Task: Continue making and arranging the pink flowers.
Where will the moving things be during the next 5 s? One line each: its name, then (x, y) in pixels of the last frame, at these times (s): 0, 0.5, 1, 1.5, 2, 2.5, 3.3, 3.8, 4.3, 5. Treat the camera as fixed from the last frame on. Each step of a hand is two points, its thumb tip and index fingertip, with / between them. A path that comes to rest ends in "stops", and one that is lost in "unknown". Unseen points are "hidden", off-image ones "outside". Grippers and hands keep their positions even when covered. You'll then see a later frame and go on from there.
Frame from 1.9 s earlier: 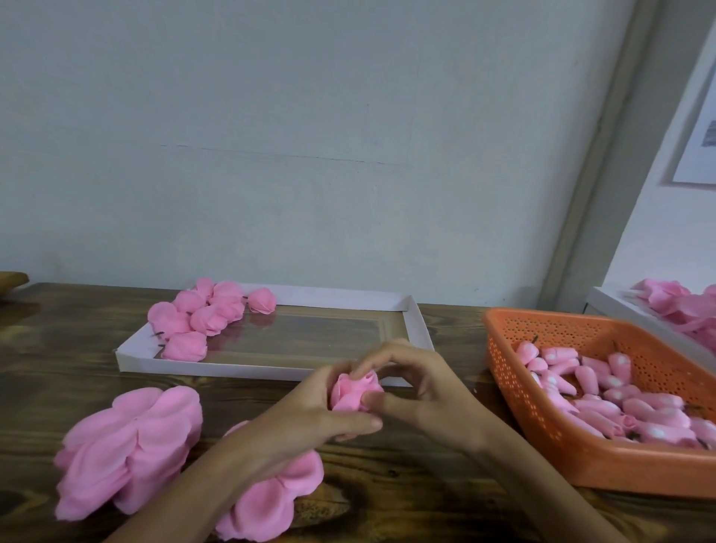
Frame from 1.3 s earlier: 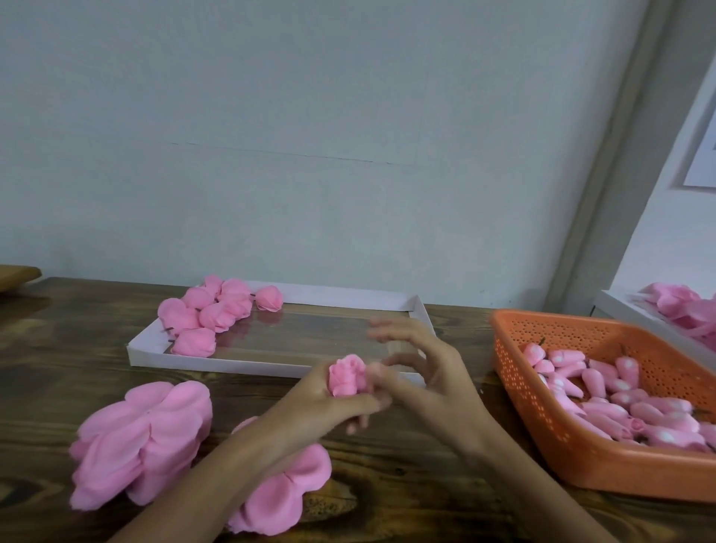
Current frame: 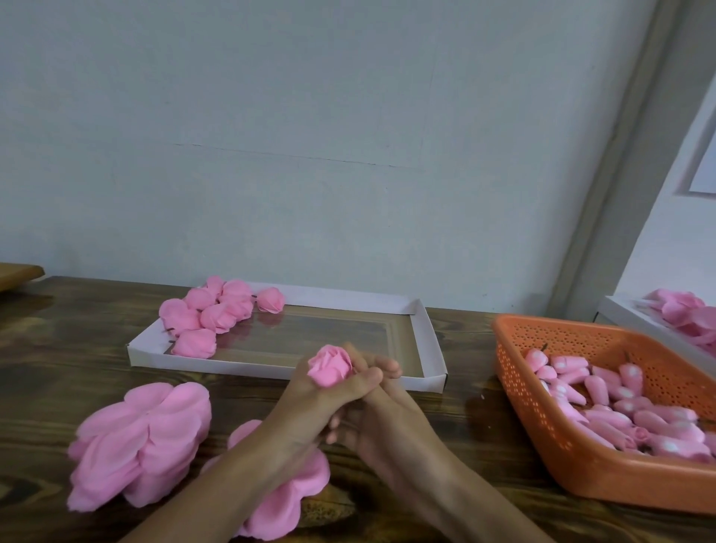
pink foam rose: (329, 367) (312, 352) (328, 363) (336, 366) (324, 358) (328, 363) (340, 358) (348, 352) (345, 355) (363, 364)
left hand: (378, 369)/(386, 364) (349, 334)/(340, 373) (344, 328)/(354, 372) (340, 327)/(376, 350) (364, 363)/(357, 365) (369, 390)/(375, 364) (368, 354)/(365, 352) (354, 346)/(355, 333) (360, 355)/(356, 342) (354, 342)/(359, 338)
right hand: (342, 365)/(318, 362) (362, 365)/(372, 371) (337, 388)/(349, 383) (337, 392)/(343, 371) (338, 387)/(338, 387) (350, 378)/(368, 383) (356, 361)/(351, 372) (372, 359)/(363, 367) (355, 378)/(355, 382) (354, 382)/(364, 360)

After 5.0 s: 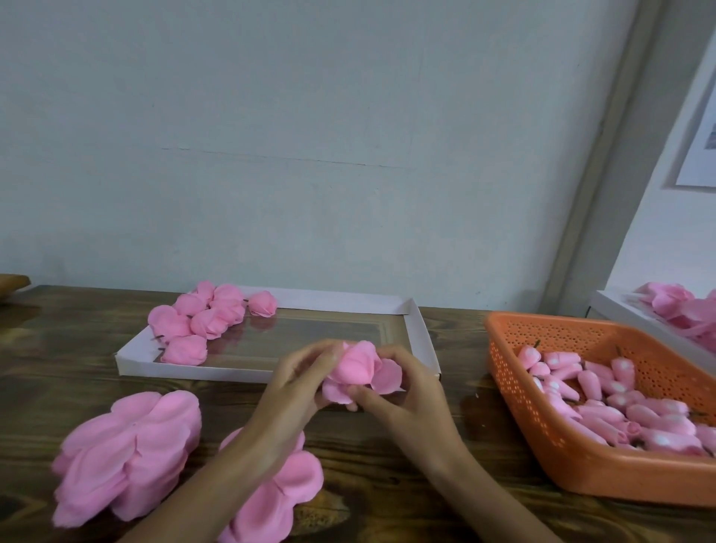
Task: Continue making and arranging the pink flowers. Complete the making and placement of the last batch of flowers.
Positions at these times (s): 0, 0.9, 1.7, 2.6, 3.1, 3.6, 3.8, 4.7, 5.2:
pink foam rose: (355, 367) (358, 370) (323, 359) (356, 363) (358, 364) (357, 379) (354, 376) (350, 386) (351, 379)
small pink petal piece: (386, 377) (405, 386) (378, 423) (392, 437) stops
left hand: (344, 345)/(350, 341) (342, 372)/(348, 355) (342, 377)/(333, 348) (348, 368)/(348, 336) (338, 350)/(345, 329) (352, 360)/(345, 350) (353, 360)/(346, 351) (346, 366)/(341, 356) (356, 369)/(350, 348)
right hand: (346, 385)/(355, 362) (390, 378)/(372, 359) (378, 383)/(383, 396) (361, 369)/(364, 368) (362, 373)/(367, 352) (345, 399)/(348, 356) (352, 380)/(362, 361) (349, 382)/(352, 373) (356, 382)/(371, 353)

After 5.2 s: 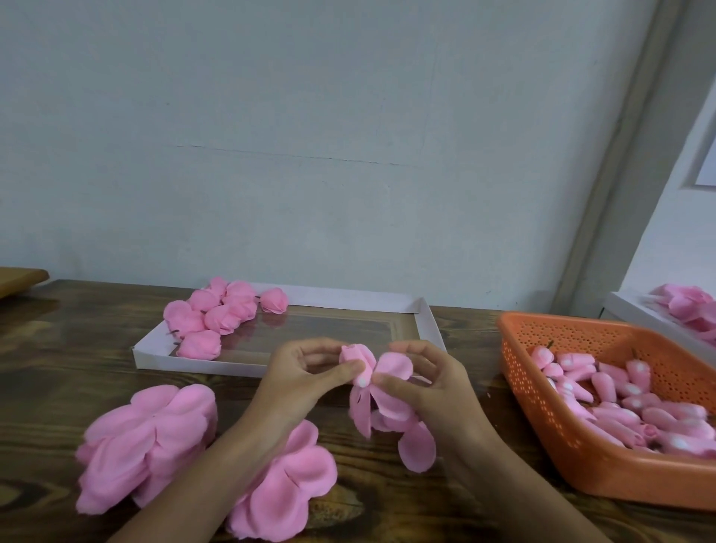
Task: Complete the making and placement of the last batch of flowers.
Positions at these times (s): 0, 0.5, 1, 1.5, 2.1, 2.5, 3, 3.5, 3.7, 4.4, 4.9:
pink foam rose: (365, 376) (370, 379) (370, 377) (364, 379) (379, 366) (371, 371) (374, 372) (379, 370) (371, 367) (391, 359) (380, 368)
left hand: (371, 366)/(365, 346) (372, 376)/(370, 355) (372, 369)/(363, 342) (373, 367)/(368, 356) (354, 367)/(354, 358) (360, 349)/(352, 341) (364, 349)/(365, 339) (387, 365)/(378, 332) (384, 353)/(371, 325) (370, 365)/(371, 360) (363, 348)/(363, 344)
right hand: (370, 379)/(385, 351) (384, 359)/(388, 357) (392, 351)/(393, 349) (363, 386)/(369, 357) (388, 370)/(389, 342) (374, 377)/(373, 348) (368, 384)/(374, 359) (371, 378)/(377, 341) (369, 373)/(372, 339) (398, 353)/(397, 335) (380, 371)/(381, 349)

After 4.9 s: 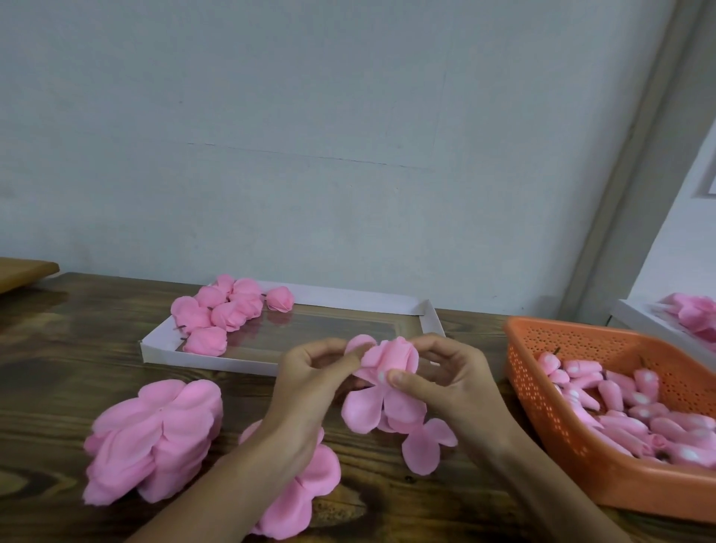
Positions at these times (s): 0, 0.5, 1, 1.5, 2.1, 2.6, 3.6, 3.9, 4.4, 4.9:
pink foam rose: (386, 369) (388, 366) (395, 358) (398, 356) (392, 358) (405, 356) (383, 361) (386, 364) (376, 356) (358, 337)
left hand: (370, 348)/(369, 344) (378, 351)/(383, 342) (383, 361)/(384, 338) (384, 358)/(383, 342) (378, 357)/(366, 334) (380, 361)/(379, 355) (380, 352)/(375, 325) (379, 360)/(378, 333) (372, 348)/(382, 337) (348, 333)/(359, 324)
right hand: (387, 372)/(388, 350) (379, 372)/(389, 358) (390, 367)/(396, 343) (393, 368)/(390, 335) (387, 369)/(385, 343) (403, 357)/(399, 342) (379, 367)/(384, 348) (375, 371)/(405, 360) (404, 330)/(388, 351) (398, 397)/(380, 356)

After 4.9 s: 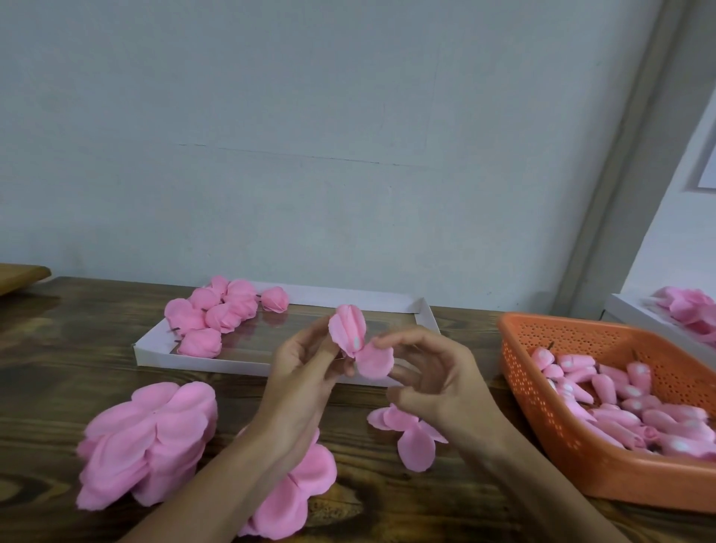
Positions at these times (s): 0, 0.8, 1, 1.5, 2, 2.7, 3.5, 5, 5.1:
pink foam rose: (352, 336) (372, 347) (381, 352) (386, 361) (370, 353) (371, 370) (360, 357) (356, 373) (354, 372)
left hand: (343, 331)/(354, 322) (366, 339)/(383, 340) (366, 343)/(385, 342) (399, 390)/(403, 351) (384, 369)/(394, 353) (379, 367)/(391, 374) (372, 350)/(379, 360) (397, 400)/(377, 368) (397, 393)/(379, 372)
right hand: (392, 394)/(374, 354) (378, 360)/(385, 355) (380, 361)/(398, 339) (376, 371)/(388, 340) (379, 370)/(384, 351) (369, 390)/(391, 373) (376, 377)/(385, 357) (360, 397)/(373, 361) (357, 395)/(374, 366)

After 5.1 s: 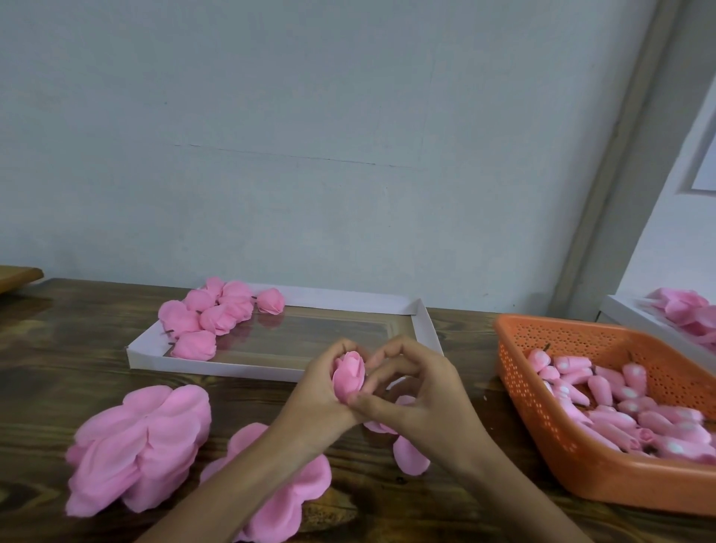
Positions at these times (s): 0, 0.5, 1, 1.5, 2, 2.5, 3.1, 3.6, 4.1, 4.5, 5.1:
pink foam rose: (349, 375) (361, 377) (367, 372) (358, 404) (321, 359) (343, 361) (325, 365) (320, 365) (319, 362) (327, 373) (327, 373)
left hand: (392, 395)/(374, 375) (382, 405)/(379, 361) (366, 415)/(374, 332) (398, 453)/(406, 399) (385, 363)/(364, 366) (388, 358)/(389, 361) (365, 327)/(363, 382) (356, 329)/(350, 383) (364, 346)/(354, 377) (349, 372)/(352, 377) (364, 369)/(354, 394)
right hand: (352, 398)/(369, 368) (360, 385)/(370, 362) (368, 379)/(380, 354) (353, 417)/(352, 344) (339, 403)/(344, 366) (344, 373)/(341, 352) (325, 391)/(315, 369) (325, 384)/(320, 369) (377, 381)/(372, 363) (348, 385)/(335, 360) (351, 383)/(335, 365)

